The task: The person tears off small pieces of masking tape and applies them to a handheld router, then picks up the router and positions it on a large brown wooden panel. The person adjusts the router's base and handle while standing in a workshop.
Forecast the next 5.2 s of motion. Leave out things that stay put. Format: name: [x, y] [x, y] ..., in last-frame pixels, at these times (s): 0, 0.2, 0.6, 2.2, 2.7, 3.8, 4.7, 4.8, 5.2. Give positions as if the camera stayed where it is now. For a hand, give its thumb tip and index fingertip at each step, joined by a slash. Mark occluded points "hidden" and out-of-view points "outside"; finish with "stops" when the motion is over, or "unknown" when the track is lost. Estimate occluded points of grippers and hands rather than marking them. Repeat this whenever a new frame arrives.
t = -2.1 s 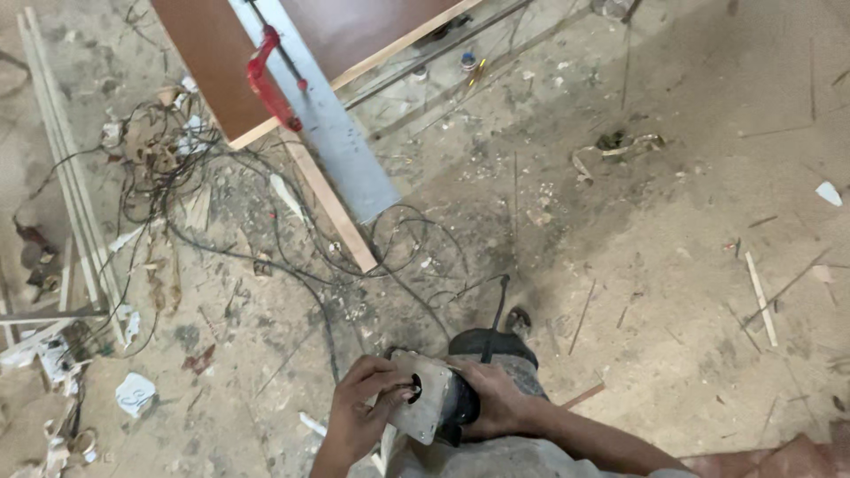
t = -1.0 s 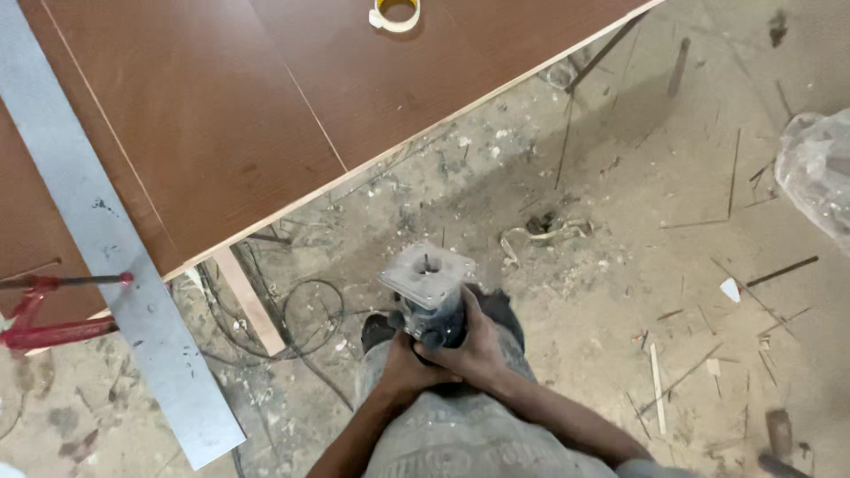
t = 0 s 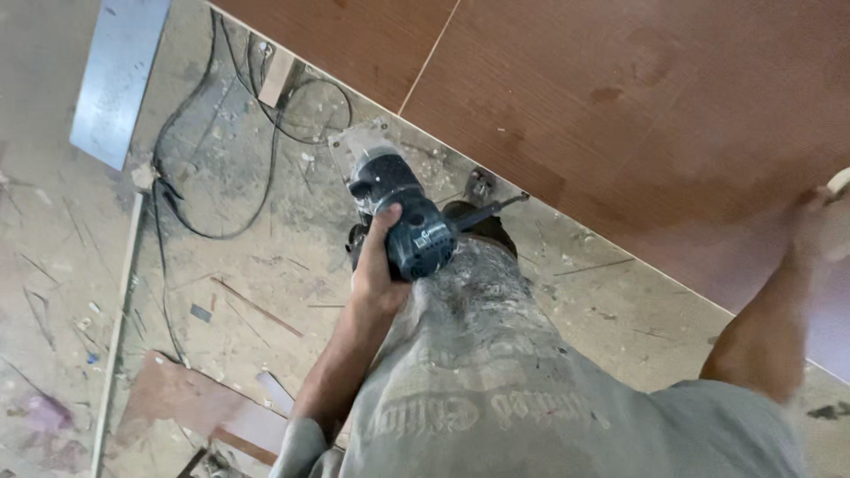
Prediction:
blue handheld trim router: [396, 210] [403, 219] [374, 261] [312, 61] [284, 55] [409, 29] [210, 89] [202, 121] [167, 138]
left hand: [394, 207]/[410, 199] [373, 197]/[409, 196] [326, 243]/[387, 245] unknown
right hand: [821, 205]/[827, 196] [637, 215]/[634, 211] [363, 239]/[361, 202] [253, 101]/[289, 67] [254, 60]/[263, 12] [389, 64]/[396, 39] [195, 161]/[174, 123] [172, 185]/[178, 137] [165, 206]/[177, 161]

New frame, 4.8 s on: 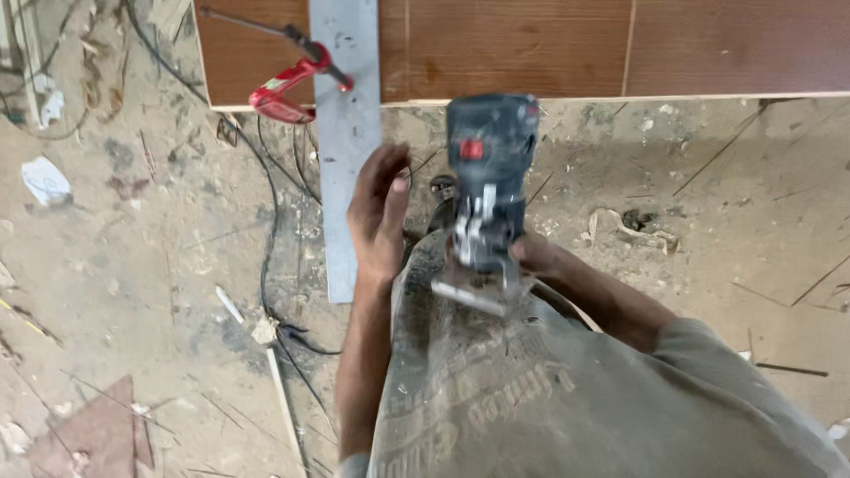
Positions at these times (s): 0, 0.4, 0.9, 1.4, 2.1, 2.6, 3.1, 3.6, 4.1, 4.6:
blue handheld trim router: [487, 193] [464, 224] [459, 247] [440, 244] [436, 240] [388, 247] [385, 241] [432, 235] [486, 305] [575, 327]
left hand: [401, 191]/[391, 156] [440, 267]/[429, 241] [442, 285]/[430, 267] [414, 264]/[414, 262] [411, 277]/[412, 271] [370, 274]/[381, 292] [343, 265]/[349, 292] [385, 214]/[405, 223] [465, 284]/[481, 274] [559, 339]/[556, 315]
right hand: [509, 254]/[451, 225] [494, 281]/[442, 251] [503, 270]/[445, 261] [481, 249]/[426, 273] [475, 262]/[422, 267] [428, 268]/[407, 259] [439, 260]/[400, 272] [477, 250]/[434, 255] [501, 330]/[474, 309] [608, 345]/[594, 322]

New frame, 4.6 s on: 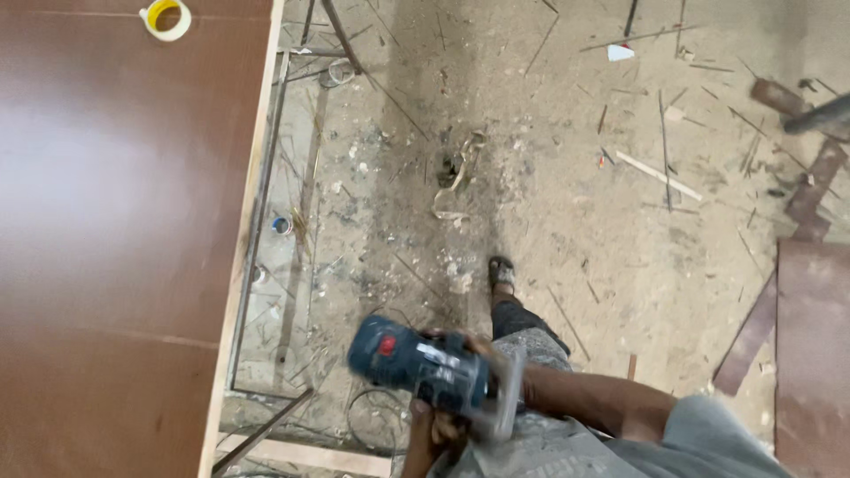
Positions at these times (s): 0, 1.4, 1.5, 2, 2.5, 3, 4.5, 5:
blue handheld trim router: [432, 372] outside outside outside outside outside outside outside
left hand: [430, 403]/[433, 371] outside outside outside outside outside outside outside
right hand: [452, 343]/[429, 350] outside outside outside outside outside outside outside

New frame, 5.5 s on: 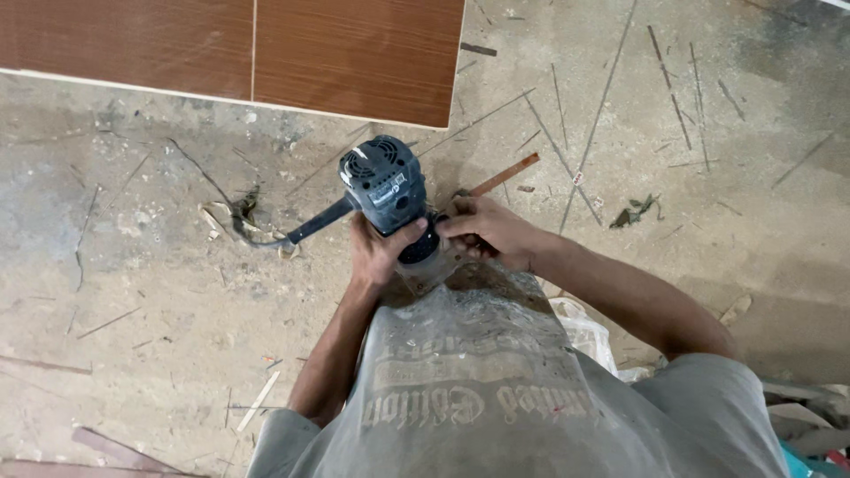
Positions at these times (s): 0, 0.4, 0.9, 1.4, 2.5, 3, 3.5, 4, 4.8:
blue handheld trim router: [396, 206] [389, 205] [390, 202] [362, 220] [443, 200] [463, 194] [460, 191] [456, 195] [527, 67]
left hand: [422, 225]/[407, 200] [413, 225]/[402, 198] [407, 217]/[385, 185] [368, 235]/[374, 202] [408, 189]/[456, 197] [432, 194]/[434, 211] [443, 202]/[434, 189] [451, 207]/[430, 190] [374, 130]/[365, 115]
right hand: [440, 228]/[450, 227] [441, 221]/[458, 232] [432, 235]/[447, 225] [428, 239]/[411, 222] [447, 178]/[428, 172] [471, 170]/[447, 183] [461, 173]/[448, 174] [465, 186]/[440, 191] [501, 103]/[530, 37]

